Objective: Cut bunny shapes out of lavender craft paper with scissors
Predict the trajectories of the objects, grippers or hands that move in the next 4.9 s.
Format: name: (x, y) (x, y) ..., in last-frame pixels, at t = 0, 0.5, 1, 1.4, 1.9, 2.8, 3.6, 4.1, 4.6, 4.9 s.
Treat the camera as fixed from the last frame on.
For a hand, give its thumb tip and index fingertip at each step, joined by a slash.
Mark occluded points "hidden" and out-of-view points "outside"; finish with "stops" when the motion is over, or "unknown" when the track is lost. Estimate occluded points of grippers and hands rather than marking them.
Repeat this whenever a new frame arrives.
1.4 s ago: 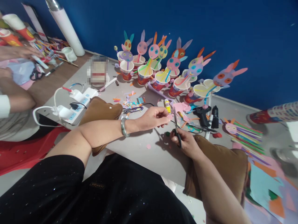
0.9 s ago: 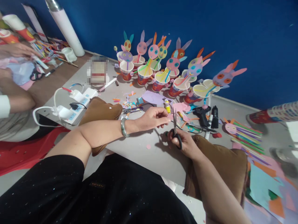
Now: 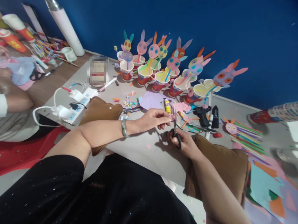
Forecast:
left hand: (175, 119)/(170, 123) (172, 120)/(170, 123) (172, 119)/(170, 122) (172, 118)/(169, 121) (170, 117)/(168, 120) (170, 119)/(169, 121) (171, 118)/(167, 121) (172, 119)/(166, 120) (171, 122)/(164, 119) (172, 119)/(167, 120)

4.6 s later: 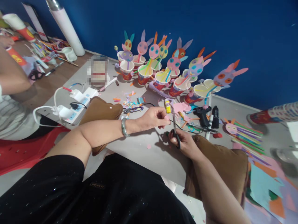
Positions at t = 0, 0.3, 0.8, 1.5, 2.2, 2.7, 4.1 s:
black-handled scissors: (175, 128) (175, 129) (223, 135) (173, 134) (185, 128) (192, 126) (174, 129)
small pink paper piece: (168, 118) (167, 116) (164, 124) (167, 129) (170, 134) (175, 131) (171, 123)
left hand: (172, 123)/(165, 120) (172, 119)/(168, 120) (173, 130)/(166, 129) (166, 140)/(162, 139) (172, 141)/(168, 134) (180, 134)/(172, 132) (172, 123)/(170, 124)
right hand: (166, 140)/(172, 140) (167, 139)/(173, 140) (192, 129)/(190, 134) (168, 135)/(175, 139) (172, 134)/(174, 135) (177, 130)/(178, 133) (166, 143)/(167, 141)

